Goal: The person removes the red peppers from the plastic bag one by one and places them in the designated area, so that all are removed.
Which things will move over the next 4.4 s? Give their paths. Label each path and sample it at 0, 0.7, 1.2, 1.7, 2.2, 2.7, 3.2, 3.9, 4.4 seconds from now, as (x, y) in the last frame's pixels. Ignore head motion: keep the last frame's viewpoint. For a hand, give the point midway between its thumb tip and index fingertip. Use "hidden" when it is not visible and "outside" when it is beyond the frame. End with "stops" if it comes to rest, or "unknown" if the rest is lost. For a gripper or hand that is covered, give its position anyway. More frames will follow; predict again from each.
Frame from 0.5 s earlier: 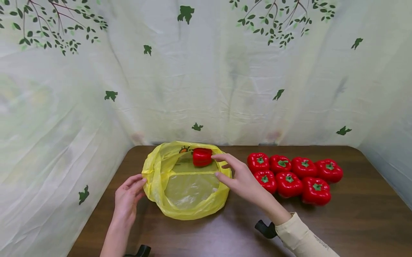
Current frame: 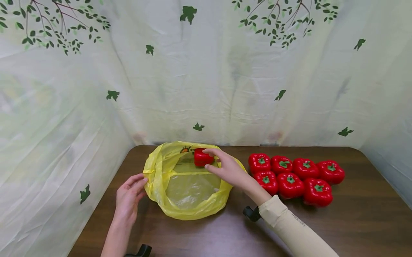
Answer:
red bell pepper: (203, 158) (203, 158) (202, 158) (202, 159) (200, 159) (197, 160) (197, 161) (192, 169) (191, 174)
right hand: (198, 159) (194, 161) (193, 167) (192, 169) (192, 171) (192, 170) (192, 163) (186, 169) (184, 169)

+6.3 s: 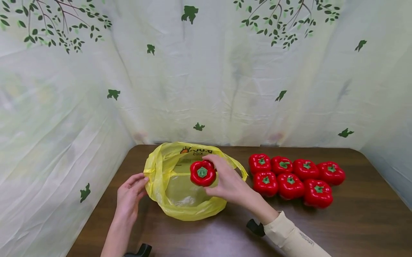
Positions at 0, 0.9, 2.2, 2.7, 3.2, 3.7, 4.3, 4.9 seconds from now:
red bell pepper: (203, 173) (229, 177) (297, 179) (323, 180) (350, 184) (356, 195) (347, 198) (343, 195)
right hand: (197, 174) (222, 178) (293, 180) (318, 182) (344, 183) (350, 194) (341, 197) (337, 193)

